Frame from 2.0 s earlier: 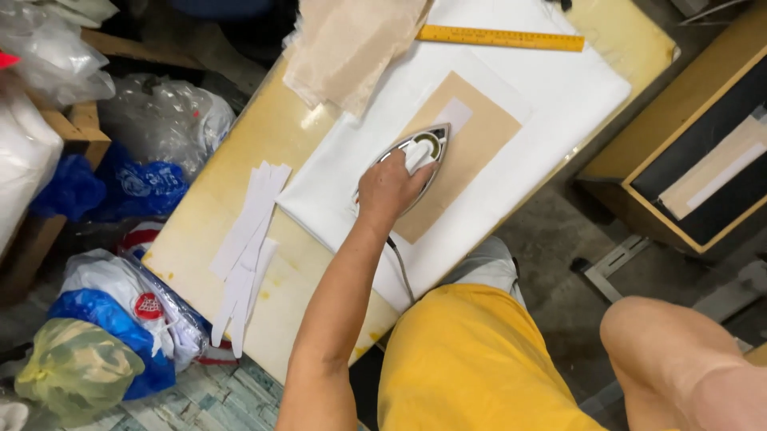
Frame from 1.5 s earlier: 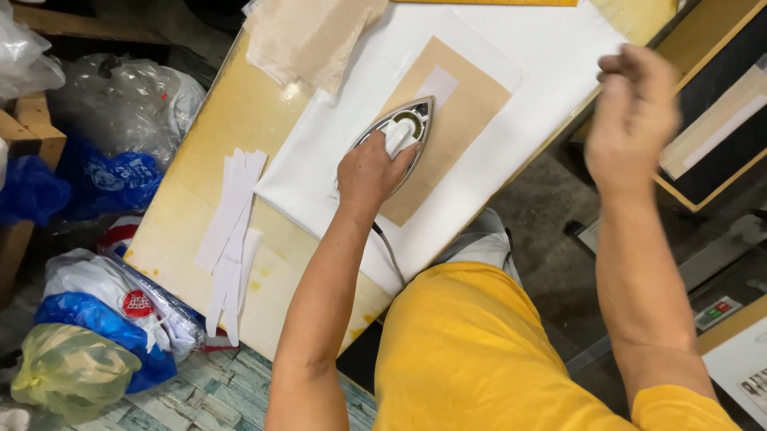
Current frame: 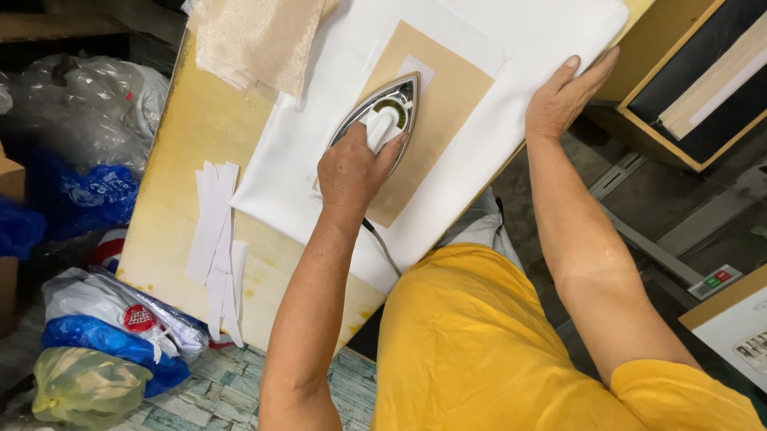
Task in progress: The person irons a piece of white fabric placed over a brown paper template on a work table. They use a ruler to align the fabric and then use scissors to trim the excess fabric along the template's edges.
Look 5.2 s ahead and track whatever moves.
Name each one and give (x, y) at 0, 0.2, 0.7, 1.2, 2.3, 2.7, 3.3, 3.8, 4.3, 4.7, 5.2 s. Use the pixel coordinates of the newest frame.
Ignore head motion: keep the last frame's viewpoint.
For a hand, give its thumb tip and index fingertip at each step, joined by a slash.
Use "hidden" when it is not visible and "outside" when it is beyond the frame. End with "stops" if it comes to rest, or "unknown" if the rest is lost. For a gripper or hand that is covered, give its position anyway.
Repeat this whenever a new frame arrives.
white and chrome clothes iron: (375, 128) (375, 126) (378, 118) (384, 108) (389, 95) (396, 83) (397, 80) (392, 86) (396, 86) stops
left hand: (402, 138)/(361, 150) (404, 137)/(362, 148) (409, 129)/(367, 140) (415, 121)/(372, 131) (426, 102)/(383, 118) (433, 88)/(392, 99) (436, 89)/(392, 101) (433, 83)/(393, 99) (442, 79)/(397, 94) stops
right hand: (576, 59)/(616, 47) (579, 59)/(619, 48) (610, 29)/(619, 34) (611, 24)/(610, 34) outside outside outside outside outside outside outside

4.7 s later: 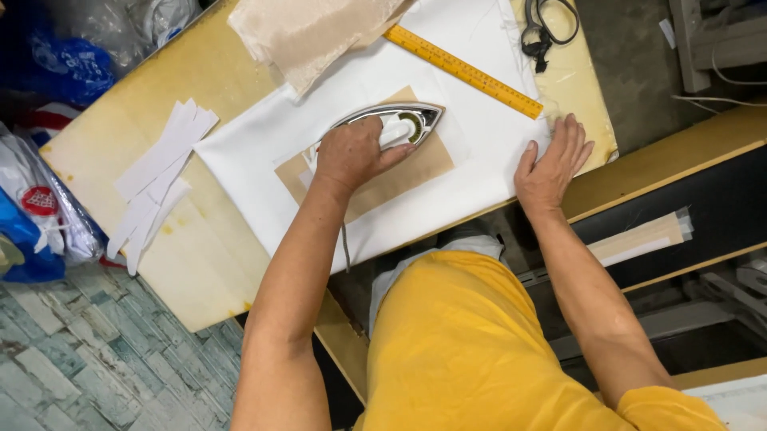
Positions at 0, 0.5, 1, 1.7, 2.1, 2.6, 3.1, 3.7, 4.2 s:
white and chrome clothes iron: (380, 135) (378, 138) (377, 133) (371, 131) (354, 145) (369, 142) (379, 135) (378, 135) (374, 138)
left hand: (410, 150)/(373, 141) (410, 148)/(373, 140) (407, 142)/(373, 137) (401, 135)/(363, 136) (384, 156)/(348, 153) (401, 162)/(361, 152) (413, 153)/(372, 143) (412, 150)/(375, 140) (418, 151)/(382, 139)
right hand: (531, 144)/(557, 120) (498, 112)/(497, 94) (508, 121)/(507, 101) (509, 121)/(507, 100) (509, 121)/(509, 100) (510, 121)/(509, 99) (509, 122)/(510, 100) (510, 122)/(508, 101) (501, 124)/(500, 106)

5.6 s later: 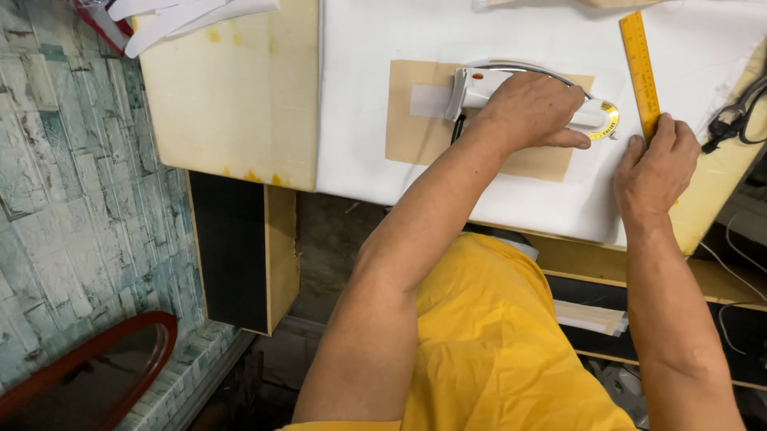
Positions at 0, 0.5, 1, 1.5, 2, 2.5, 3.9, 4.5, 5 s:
white and chrome clothes iron: (533, 102) (532, 105) (524, 109) (508, 106) (501, 102) (491, 99) (464, 98) (444, 98) (459, 109)
yellow ruler: (645, 93) (647, 112) (643, 125) (641, 128) (640, 129) (642, 131) (558, 137) stops
left hand: (586, 145)/(556, 117) (578, 145)/(548, 112) (564, 146)/(530, 113) (550, 138)/(512, 109) (545, 131)/(502, 104) (530, 127)/(487, 101) (500, 126)/(457, 100) (476, 127)/(436, 105) (489, 146)/(454, 115)
right hand: (639, 138)/(665, 116) (649, 135)/(661, 124) (642, 143)/(657, 130) (640, 148)/(655, 132) (640, 147)/(654, 132) (640, 150)/(655, 132) (541, 162)/(562, 137) stops

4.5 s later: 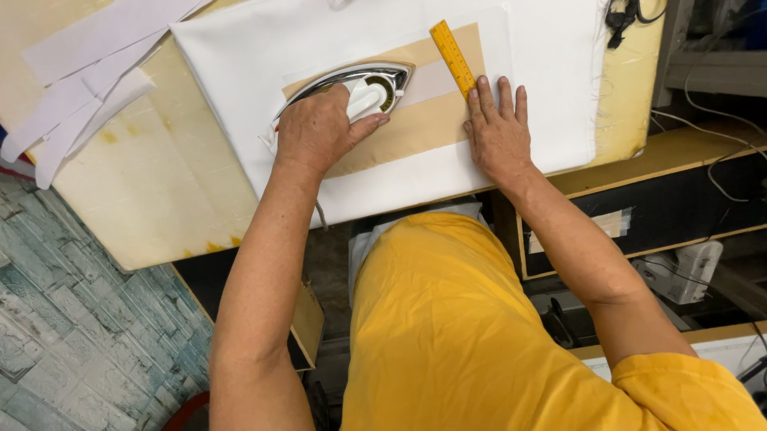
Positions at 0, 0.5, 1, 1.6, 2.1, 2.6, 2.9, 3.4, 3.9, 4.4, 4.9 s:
white and chrome clothes iron: (342, 105) (362, 108) (351, 108) (350, 117) (321, 135) (304, 149) (296, 153) (273, 168) (263, 174) (267, 174) (285, 146)
yellow ruler: (470, 90) (468, 87) (467, 88) (465, 87) (486, 99) (466, 67) (456, 67) (416, 74) (393, 78) (428, 74) (493, 82)
left hand: (384, 120)/(338, 115) (407, 131)/(361, 116) (398, 125)/(350, 115) (397, 132)/(350, 123) (365, 146)/(318, 142) (346, 159)/(300, 161) (338, 164)/(292, 168) (311, 177)/(270, 182) (303, 183)/(263, 189) (302, 184)/(262, 188) (322, 159)/(277, 161)
right hand: (467, 122)/(471, 89) (467, 121)/(471, 89) (467, 120)/(471, 88) (470, 109)/(471, 87) (484, 104)/(479, 82) (454, 89)/(452, 61) (431, 105)/(441, 64) (395, 110)/(399, 71) (373, 114)/(377, 77) (405, 109)/(412, 66) (472, 109)/(488, 74)

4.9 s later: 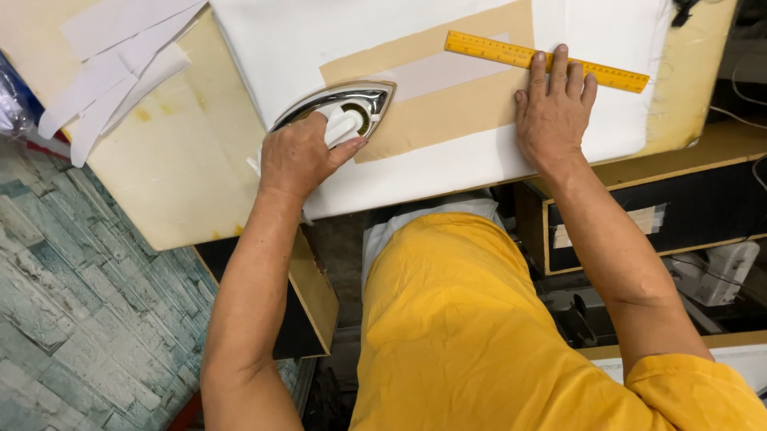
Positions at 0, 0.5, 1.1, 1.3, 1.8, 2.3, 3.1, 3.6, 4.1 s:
white and chrome clothes iron: (325, 126) (381, 91) (446, 86) (447, 84) (390, 101) (338, 109) (304, 117) (292, 130) (277, 149)
yellow ruler: (545, 61) (566, 61) (590, 63) (595, 62) (597, 57) (562, 59) (476, 76) (467, 79) (463, 83)
left hand: (362, 140)/(315, 141) (421, 115)/(370, 107) (489, 113)/(440, 96) (491, 112)/(441, 96) (429, 126)/(380, 114) (376, 129)/(327, 125) (344, 135)/(295, 133) (329, 145)/(280, 146) (310, 162)/(271, 166)
right hand: (520, 91)/(541, 52) (575, 73)/(570, 46) (603, 79)/(603, 46) (607, 81)/(607, 47) (602, 70)/(593, 45) (508, 100)/(528, 60) (430, 117)/(440, 82) (422, 120)/(431, 85) (420, 121)/(432, 87)

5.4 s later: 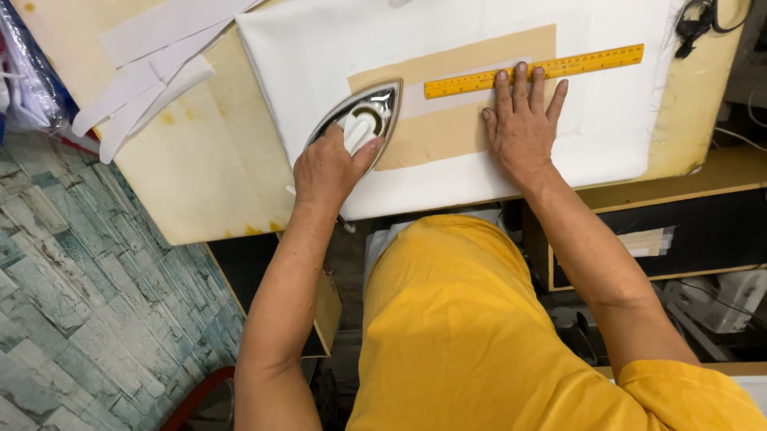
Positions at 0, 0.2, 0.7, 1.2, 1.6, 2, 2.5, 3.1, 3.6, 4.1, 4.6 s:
white and chrome clothes iron: (349, 135) (349, 133) (356, 146) (359, 136) (354, 147) (350, 158) (341, 174) (278, 199) (177, 172) (170, 179) (172, 186)
yellow ruler: (533, 72) (534, 72) (525, 67) (523, 68) (519, 69) (513, 71) (479, 76) (459, 76) (457, 80) (457, 80) (457, 93)
left hand: (379, 145)/(340, 150) (378, 141)/(339, 152) (378, 146)/(347, 163) (380, 126)/(356, 147) (379, 145)/(353, 162) (375, 158)/(348, 173) (367, 177)/(342, 186) (284, 222)/(270, 221) (183, 214)/(157, 206) (183, 208)/(191, 202) (190, 213)/(194, 207)
right hand: (485, 108)/(501, 72) (486, 106)/(501, 71) (479, 105)/(491, 69) (477, 107)/(491, 68) (479, 106)/(490, 68) (473, 106)/(485, 70) (441, 112)/(452, 75) (417, 115)/(428, 75) (413, 117)/(426, 76) (418, 118)/(428, 79) (418, 126)/(433, 86)

